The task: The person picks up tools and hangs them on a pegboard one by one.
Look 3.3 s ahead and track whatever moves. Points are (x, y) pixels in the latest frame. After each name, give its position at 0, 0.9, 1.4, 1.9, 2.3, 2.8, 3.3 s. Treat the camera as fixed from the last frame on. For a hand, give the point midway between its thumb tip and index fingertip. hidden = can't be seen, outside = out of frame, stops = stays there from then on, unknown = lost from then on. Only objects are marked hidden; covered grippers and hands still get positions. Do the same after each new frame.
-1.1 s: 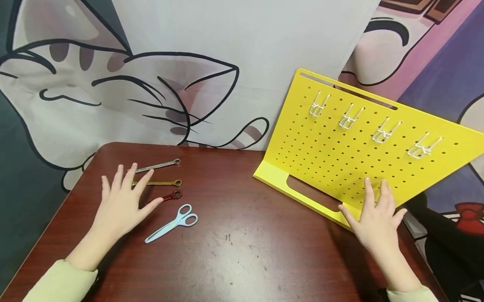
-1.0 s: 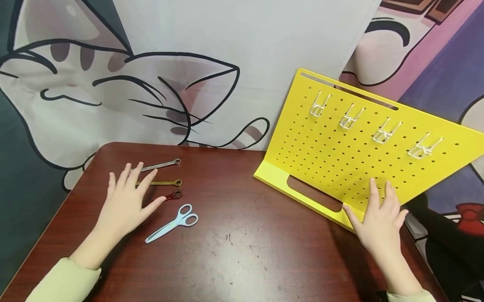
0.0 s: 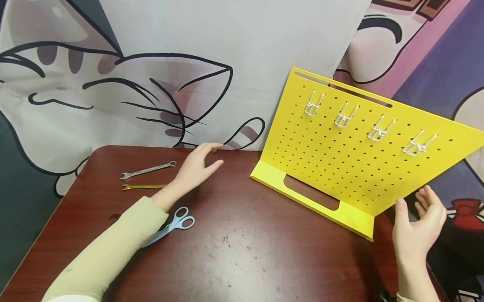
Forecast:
yellow pegboard: (348, 151) (348, 151) (348, 151) (347, 151) (337, 150) (319, 144) (306, 140)
left hand: (221, 153) (261, 133) (268, 135) (270, 139) (262, 142) (249, 142) (239, 144)
right hand: (417, 193) (415, 190) (408, 188) (405, 186) (396, 180) (380, 171) (369, 163)

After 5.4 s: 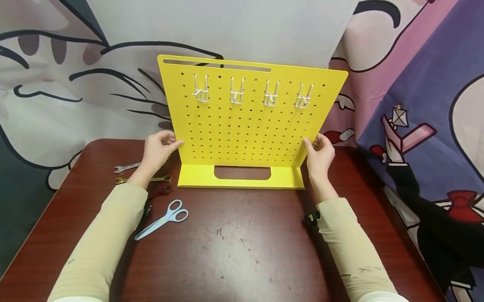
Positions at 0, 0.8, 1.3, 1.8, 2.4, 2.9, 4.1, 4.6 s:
silver wrench: (137, 165) (137, 165) (137, 165) (137, 165) (137, 165) (137, 165) (137, 165) (155, 161)
left hand: (178, 139) (177, 139) (177, 140) (177, 140) (177, 140) (178, 139) (152, 155) (147, 160)
right hand: (310, 135) (313, 135) (342, 101) (342, 68) (323, 67) (320, 71) stops

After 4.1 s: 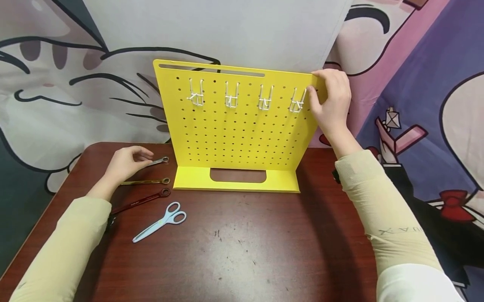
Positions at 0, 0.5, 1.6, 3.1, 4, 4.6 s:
silver wrench: (150, 164) (148, 163) (146, 164) (141, 153) (161, 146) (185, 131)
left hand: (149, 158) (144, 163) (144, 165) (139, 155) (160, 145) (184, 130)

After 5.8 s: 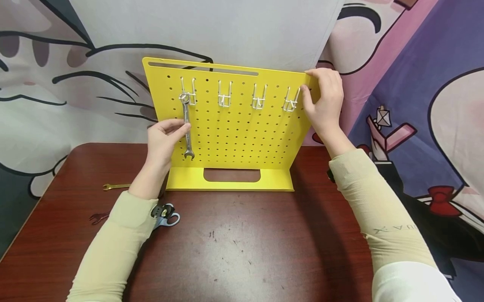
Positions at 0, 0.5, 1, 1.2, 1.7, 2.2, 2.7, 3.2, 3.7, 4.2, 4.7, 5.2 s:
gold wrench: (123, 186) (123, 186) (123, 186) (123, 186) (123, 186) (123, 186) (123, 186) (123, 186) (151, 183) (149, 183) stops
left hand: (187, 123) (191, 120) (188, 120) (185, 121) (160, 136) (139, 162) (134, 177) (136, 181) (134, 183) (134, 184) stops

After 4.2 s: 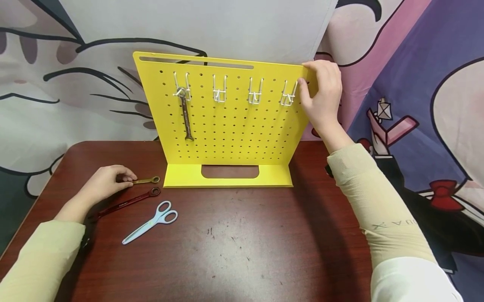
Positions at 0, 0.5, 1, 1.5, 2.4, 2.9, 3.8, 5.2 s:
gold wrench: (134, 182) (134, 181) (132, 184) (132, 185) (136, 175) (152, 165) (198, 153) (214, 125)
left hand: (131, 182) (131, 183) (130, 185) (129, 186) (135, 177) (152, 166) (196, 153) (214, 123)

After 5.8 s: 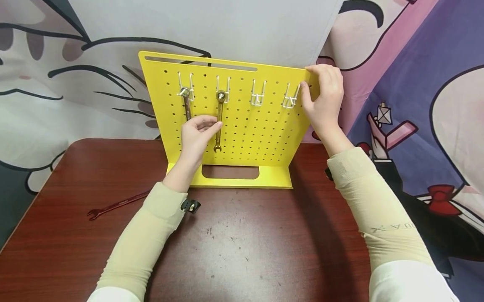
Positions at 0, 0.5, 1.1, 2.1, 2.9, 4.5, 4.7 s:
left hand: (219, 121) (220, 119) (218, 119) (191, 148) (160, 177) (132, 199) (132, 199)

